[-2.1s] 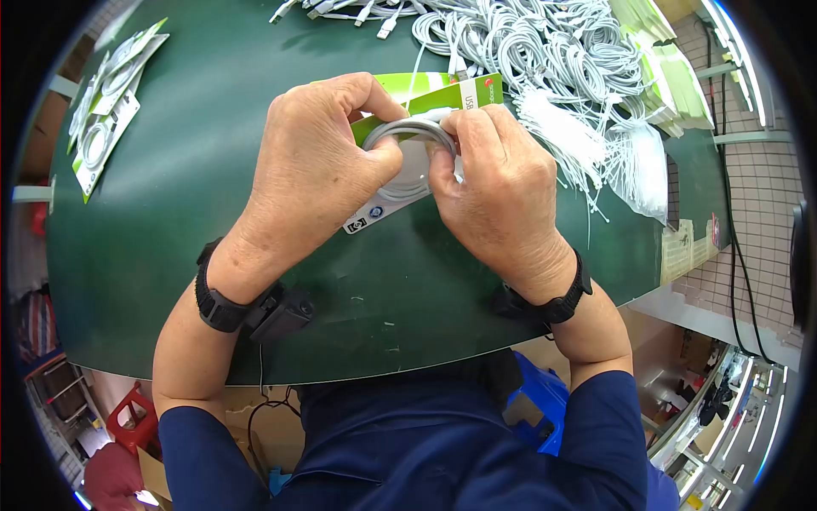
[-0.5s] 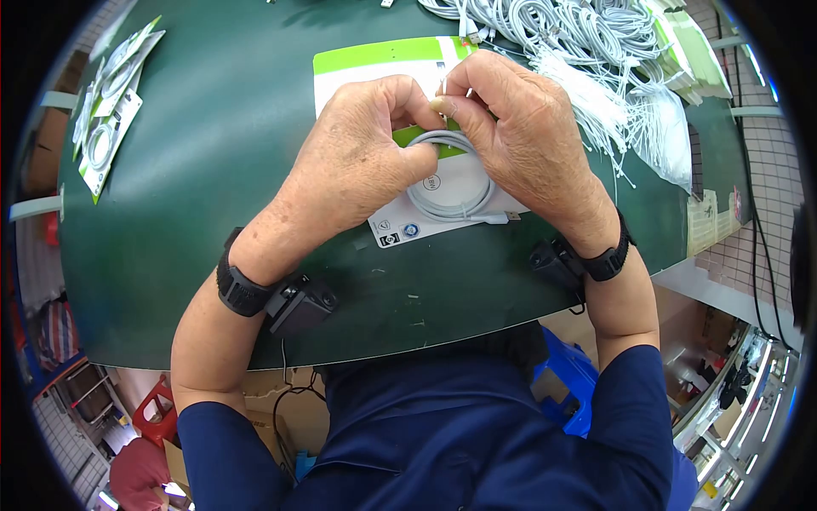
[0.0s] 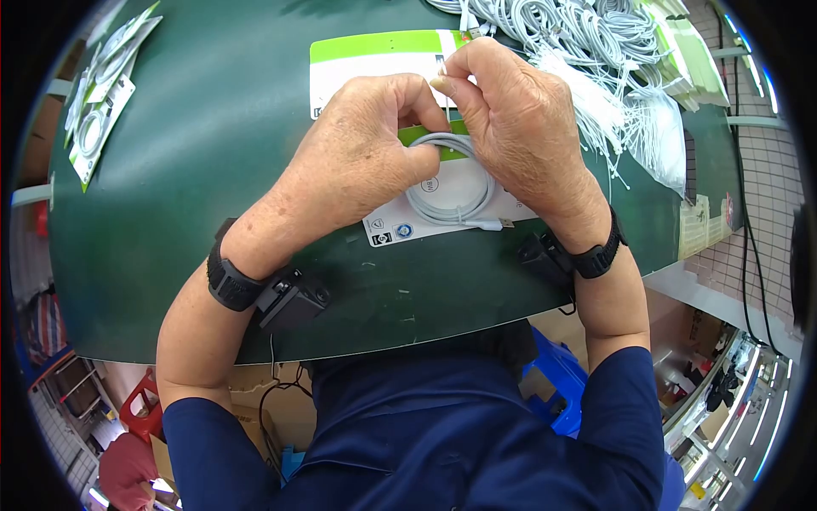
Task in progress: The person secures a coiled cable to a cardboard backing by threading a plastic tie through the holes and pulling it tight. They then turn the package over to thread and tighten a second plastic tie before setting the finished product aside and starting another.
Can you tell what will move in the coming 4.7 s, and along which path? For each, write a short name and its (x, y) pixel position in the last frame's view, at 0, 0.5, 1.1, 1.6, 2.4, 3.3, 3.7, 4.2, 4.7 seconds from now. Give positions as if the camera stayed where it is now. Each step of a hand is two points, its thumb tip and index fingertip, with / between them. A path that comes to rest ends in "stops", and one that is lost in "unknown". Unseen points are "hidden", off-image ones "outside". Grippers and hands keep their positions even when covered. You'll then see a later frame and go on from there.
green and white card with coiled cable: (449, 181) (449, 180) (441, 171) (439, 160) (434, 155) (430, 155) (426, 162) (445, 143) (476, 153)
white plastic zip tie: (447, 102) (448, 94) (439, 131) (457, 135) (456, 129) (451, 125) (437, 120) (430, 106) (427, 133)
left hand: (421, 152)/(428, 140) (416, 152)/(425, 139) (425, 143)/(441, 123) (408, 132)/(440, 112) (398, 123)/(429, 105) (396, 121)/(428, 105) (398, 128)/(432, 112) (389, 118)/(427, 97) (393, 133)/(447, 105)
right hand: (442, 84)/(459, 78) (448, 77)/(463, 76) (467, 154)/(441, 137) (470, 170)/(448, 147) (470, 139)/(483, 144) (462, 134)/(477, 141) (453, 148)/(451, 143) (557, 50)/(564, 32) (486, 208)/(455, 116)

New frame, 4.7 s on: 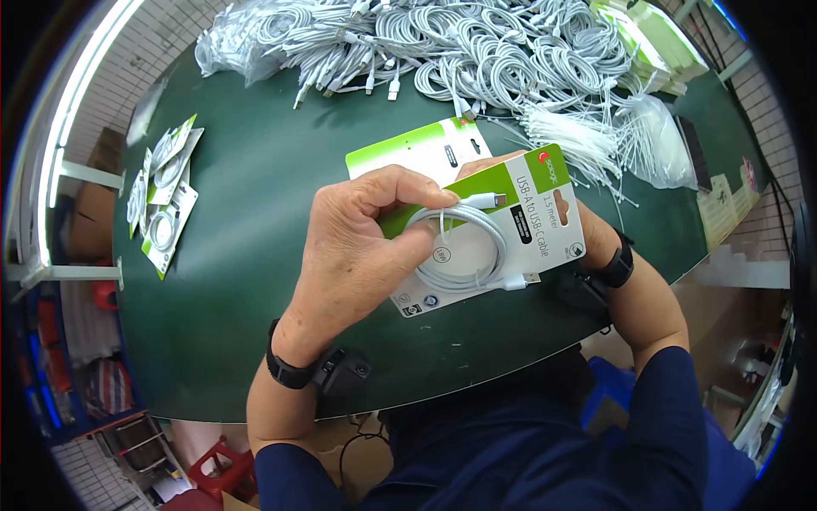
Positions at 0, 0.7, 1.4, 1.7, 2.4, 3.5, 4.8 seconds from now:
green and white card with coiled cable: (475, 235) (484, 248) (443, 169) (422, 152) (427, 173) (454, 149) (439, 184)
white plastic zip tie: (442, 225) (473, 201) hidden hidden hidden hidden hidden
left hand: (416, 234)/(446, 206) (443, 255)/(483, 221) (402, 189)/(400, 118) (399, 165)/(367, 100) (414, 165)/(420, 141) (460, 215)/(452, 198) (434, 195)/(364, 99)
right hand: (502, 269)/(462, 203) (499, 181)/(491, 180) (500, 127)/(480, 118) (467, 164)/(440, 146) (459, 171)/(437, 163) (483, 142)/(462, 142) (473, 189)/(460, 133)

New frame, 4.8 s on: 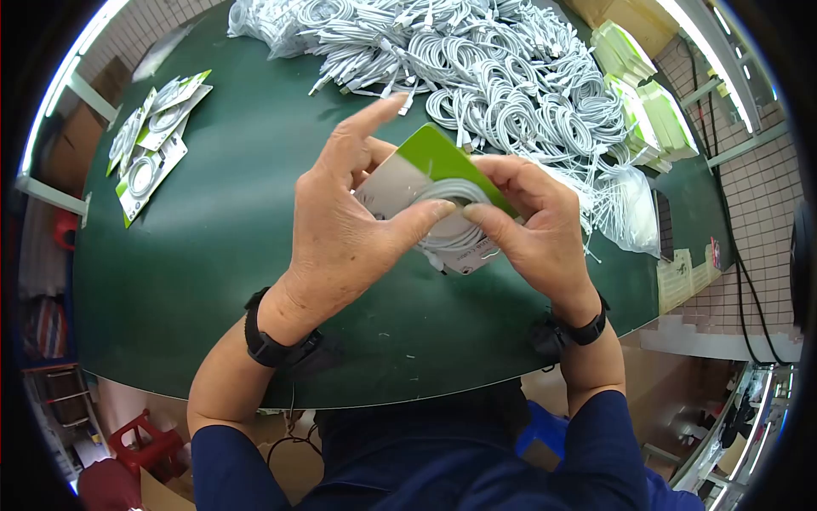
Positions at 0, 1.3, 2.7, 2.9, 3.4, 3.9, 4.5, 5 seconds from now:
green and white card with coiled cable: (440, 201) (395, 133) (420, 172) (419, 174) (422, 176) (421, 175) (418, 173) (400, 165)
white plastic zip tie: hidden hidden (523, 189) (523, 196) (518, 194) (502, 200) stops
white plastic zip tie: hidden hidden hidden hidden hidden (531, 150) (511, 195) (539, 207)
left hand: (434, 209)/(399, 105) (388, 161)/(377, 124) (419, 199)/(426, 165) (416, 198)/(425, 166) (421, 201)/(430, 173) (418, 197)/(428, 168) (426, 207)/(439, 182) (406, 193)/(417, 176)
right hand: (468, 213)/(470, 161) (521, 188)/(531, 186) (540, 137)/(540, 130) (525, 148)/(521, 143) (526, 151)/(525, 146) (536, 142)/(532, 139) (515, 161)/(515, 151) (512, 193)/(510, 164)

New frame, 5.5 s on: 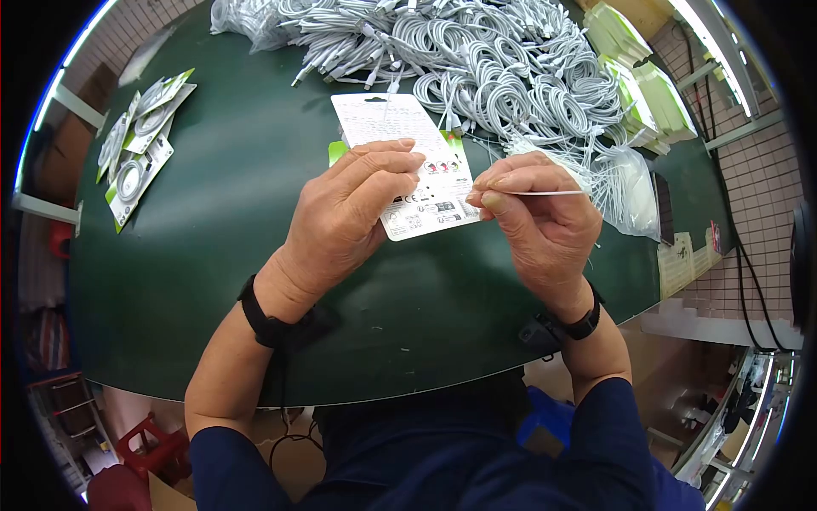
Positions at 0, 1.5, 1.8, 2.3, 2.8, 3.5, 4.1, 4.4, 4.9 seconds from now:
green and white card with coiled cable: (402, 166) (408, 170) (406, 169) (405, 172) (458, 240) (420, 210) (424, 226) (426, 230) (421, 238)
white plastic zip tie: (526, 193) (529, 198) (531, 195) (495, 226) (528, 213) hidden hidden hidden hidden
left hand: (416, 205)/(405, 184) (420, 208)/(416, 196) (418, 208)/(415, 195) (414, 209)/(421, 199) (464, 259)/(478, 245) (390, 145)/(411, 132) (398, 160)/(418, 148) (403, 169)/(419, 157) (408, 184)/(423, 181)
right hand: (478, 200)/(491, 189) (487, 201)/(490, 191) (489, 200)/(494, 189) (467, 222)/(470, 212) (495, 259)/(501, 245) (462, 204)/(453, 193) (435, 223)/(429, 217) (431, 230)/(428, 221) (452, 226)/(441, 225)

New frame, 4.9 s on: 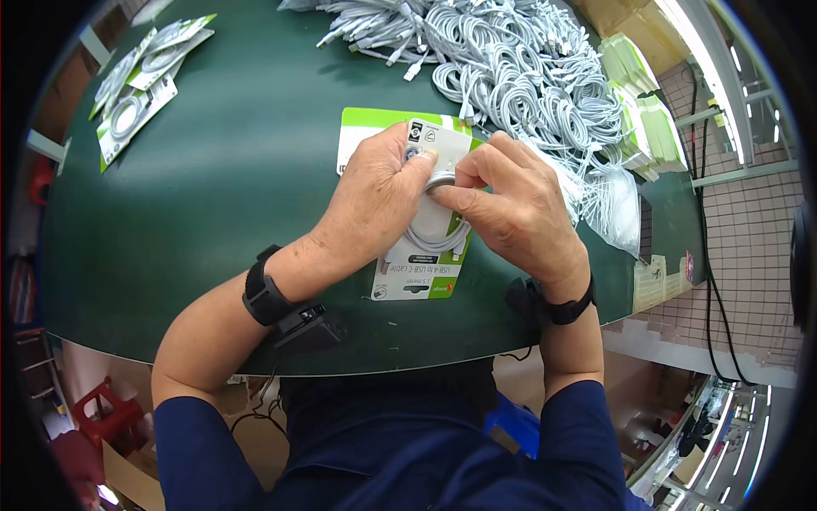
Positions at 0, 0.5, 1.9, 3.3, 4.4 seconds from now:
green and white card with coiled cable: (429, 211) (430, 245) (439, 197) (459, 182) (456, 189)
white plastic zip tie: hidden hidden hidden (462, 215) (491, 222)
left hand: (428, 156)/(439, 157) (429, 187)/(438, 188) (427, 148)/(440, 137) (458, 197)/(452, 136) (445, 165)/(445, 131)
right hand: (462, 204)/(455, 199) (451, 247)/(455, 229) (435, 231)/(453, 210) (464, 191)/(477, 182) (467, 206)/(485, 203)

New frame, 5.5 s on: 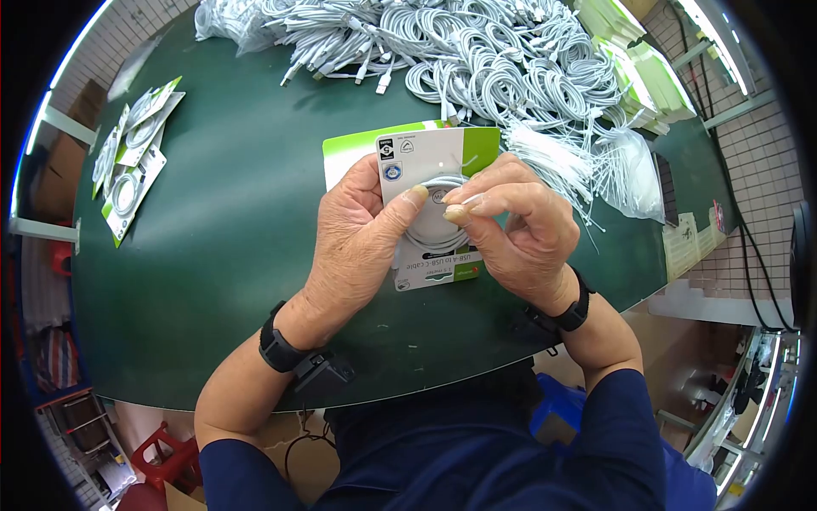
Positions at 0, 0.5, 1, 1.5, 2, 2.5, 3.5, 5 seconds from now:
green and white card with coiled cable: (440, 210) (441, 210) (444, 211) (443, 210) (443, 209) (441, 212) (476, 235) (428, 181)
white plastic zip tie: (467, 203) (469, 165) (457, 188) (457, 198) (462, 193) (461, 203) (486, 231) hidden
left hand: (419, 189)/(421, 153) (421, 192)/(423, 157) (424, 197)/(427, 158) (424, 196)/(426, 158) (429, 202)/(430, 162) (427, 208)/(430, 164) (458, 231)/(461, 184) (410, 156)/(370, 102)
right hand: (450, 213)/(472, 207) (462, 177)/(461, 161) (472, 222)/(456, 209) (470, 199)/(464, 192) (468, 188)/(463, 176) (469, 195)/(463, 178) (506, 180)/(477, 186) (448, 164)/(433, 145)

